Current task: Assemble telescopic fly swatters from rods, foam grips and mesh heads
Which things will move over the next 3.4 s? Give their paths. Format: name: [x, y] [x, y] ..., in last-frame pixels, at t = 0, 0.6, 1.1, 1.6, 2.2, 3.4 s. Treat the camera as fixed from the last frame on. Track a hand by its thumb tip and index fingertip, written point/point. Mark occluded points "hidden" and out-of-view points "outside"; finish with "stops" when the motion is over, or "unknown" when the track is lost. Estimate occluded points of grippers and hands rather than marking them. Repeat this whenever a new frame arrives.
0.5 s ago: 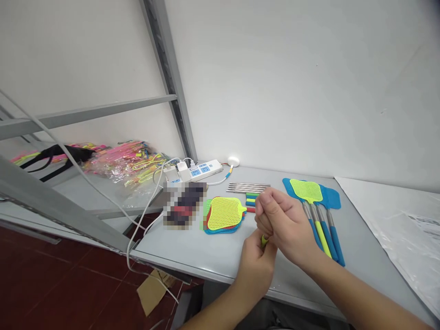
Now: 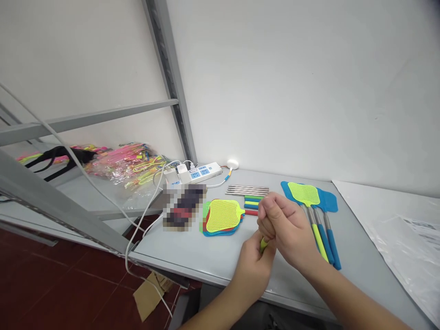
telescopic rod with neon yellow grip: [264, 243] [284, 253] [274, 253] [184, 237] [188, 222] [218, 238]
left hand: [277, 238]/[278, 247] [235, 228]/[261, 244] [230, 226]/[246, 243] [182, 244]/[193, 264] [193, 224]/[204, 227] [213, 224]/[226, 226]
right hand: [264, 198]/[261, 218] [366, 219]/[354, 241] [354, 212]/[340, 238] [223, 215]/[231, 189] [218, 257]/[212, 256] [223, 264]/[220, 272]

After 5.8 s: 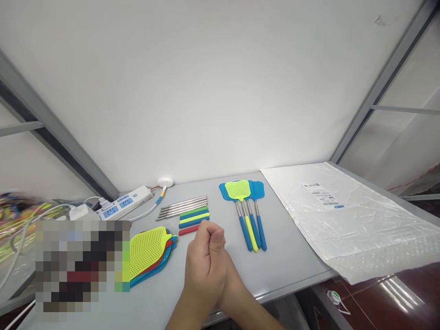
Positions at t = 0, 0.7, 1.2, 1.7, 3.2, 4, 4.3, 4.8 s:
telescopic rod with neon yellow grip: hidden hidden hidden outside [240, 273] [234, 294] [235, 300] [252, 276]
neon yellow mesh swatter head: [146, 250] [146, 250] [126, 271] [137, 254] [310, 249] [317, 260] [310, 258] [313, 240]
left hand: [219, 232]/[220, 248] [168, 279]/[183, 274] unknown

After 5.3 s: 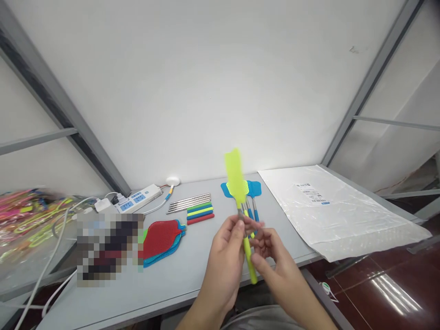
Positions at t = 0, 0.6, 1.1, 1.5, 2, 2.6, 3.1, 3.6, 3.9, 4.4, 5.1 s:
telescopic rod with neon yellow grip: [247, 246] [246, 243] [223, 250] [256, 267] [243, 245] [231, 247] [217, 246] [228, 238] [213, 236] [178, 232] [219, 236]
neon yellow mesh swatter head: [236, 174] [183, 202] [141, 252] [183, 248] [126, 247] [78, 262] outside outside outside outside [38, 205]
left hand: [245, 223]/[251, 224] [213, 222]/[229, 222] [179, 252]/[206, 235] [209, 257]/[234, 250] [150, 240]/[161, 234] [207, 245]/[222, 240] [132, 254]/[156, 253] [191, 238]/[202, 231] [199, 233]/[217, 232] [187, 229]/[204, 228] [248, 242]/[258, 237]
right hand: [255, 250]/[254, 245] [247, 253]/[245, 253] [227, 255]/[235, 259] [259, 273]/[258, 266] [265, 248]/[273, 250] [267, 251]/[266, 242] [283, 241]/[289, 244] [298, 238]/[300, 238] [288, 240]/[295, 241] [289, 236]/[299, 238] [267, 255]/[280, 262]

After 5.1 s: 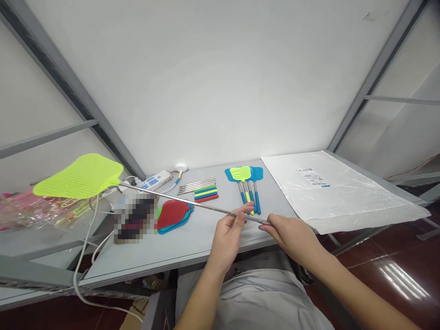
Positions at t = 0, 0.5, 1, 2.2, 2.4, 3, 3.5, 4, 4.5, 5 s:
telescopic rod with neon yellow grip: [220, 210] [224, 219] [238, 220] [242, 202] [256, 190] [254, 200] [255, 200] [254, 198] stops
neon yellow mesh swatter head: [81, 177] [93, 211] [206, 202] [218, 167] [250, 165] [246, 171] [249, 171] [248, 171] stops
left hand: [243, 212]/[252, 210] [100, 215]/[128, 199] [216, 203]/[223, 197] [232, 181]/[238, 184] [251, 206]/[249, 194] [254, 221]/[251, 205] [253, 221]/[252, 207] [252, 221]/[251, 206] [188, 219]/[188, 209] [182, 223]/[183, 212]
right hand: [261, 226]/[273, 232] [272, 225]/[285, 230] [238, 223]/[242, 231] [240, 202]/[241, 207] [254, 186]/[253, 179] [251, 189]/[250, 182] [253, 192]/[250, 190] [251, 192]/[249, 191] [231, 204]/[231, 202] [195, 183]/[198, 184]

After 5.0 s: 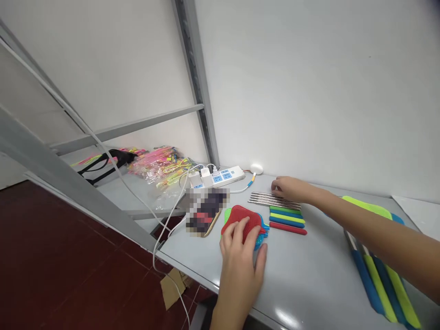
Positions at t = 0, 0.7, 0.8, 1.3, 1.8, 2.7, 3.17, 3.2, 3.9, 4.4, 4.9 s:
telescopic metal rod: [269, 193] [273, 183] [278, 177] [358, 193] outside outside outside outside [400, 322] [334, 225] [360, 264]
red foam grip: [288, 228] [288, 228] [288, 228] [299, 229] [302, 259] [332, 279] [328, 283] [329, 284] [331, 292] [334, 266] [346, 275]
left hand: [258, 245]/[261, 229] [281, 236]/[281, 227] [285, 239]/[284, 235] [295, 244]/[301, 233] [302, 260]/[300, 261] [328, 278]/[335, 284] [326, 282]/[323, 296] [326, 282]/[323, 296] [338, 290]/[340, 293] [331, 280]/[333, 278] [329, 279]/[329, 280]
right hand: [275, 191]/[276, 193] [280, 186]/[279, 187] [285, 181]/[283, 181] [383, 186]/[368, 187] outside outside outside outside [400, 326]/[402, 323] [345, 242]/[355, 258] [401, 208]/[392, 246]

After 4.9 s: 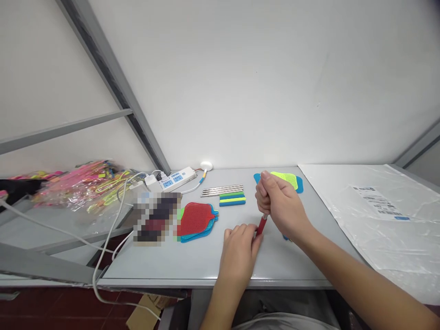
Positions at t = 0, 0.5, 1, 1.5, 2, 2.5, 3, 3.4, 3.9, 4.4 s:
telescopic metal rod: [265, 215] hidden hidden hidden [150, 245] [175, 240] [258, 234] [268, 237] stops
red foam grip: [261, 226] [258, 226] [257, 229] [237, 234] [207, 259] [175, 286] [245, 244] [251, 244] stops
red mesh swatter head: [196, 218] [196, 218] [196, 218] [196, 218] [188, 222] [200, 227] [309, 212] [316, 223] stops
left hand: [258, 235]/[260, 236] [259, 236]/[258, 243] [258, 236]/[258, 244] [246, 233]/[250, 233] [148, 256]/[163, 248] [170, 257]/[187, 253] [248, 245]/[253, 234] [254, 249]/[261, 236] stops
right hand: [261, 172]/[266, 196] [250, 183]/[256, 202] [247, 187]/[253, 207] [229, 177]/[230, 196] [183, 248]/[187, 212] [206, 235]/[198, 227] [305, 220]/[305, 218] [315, 232]/[309, 241] [317, 231]/[314, 239] [316, 233]/[312, 243]

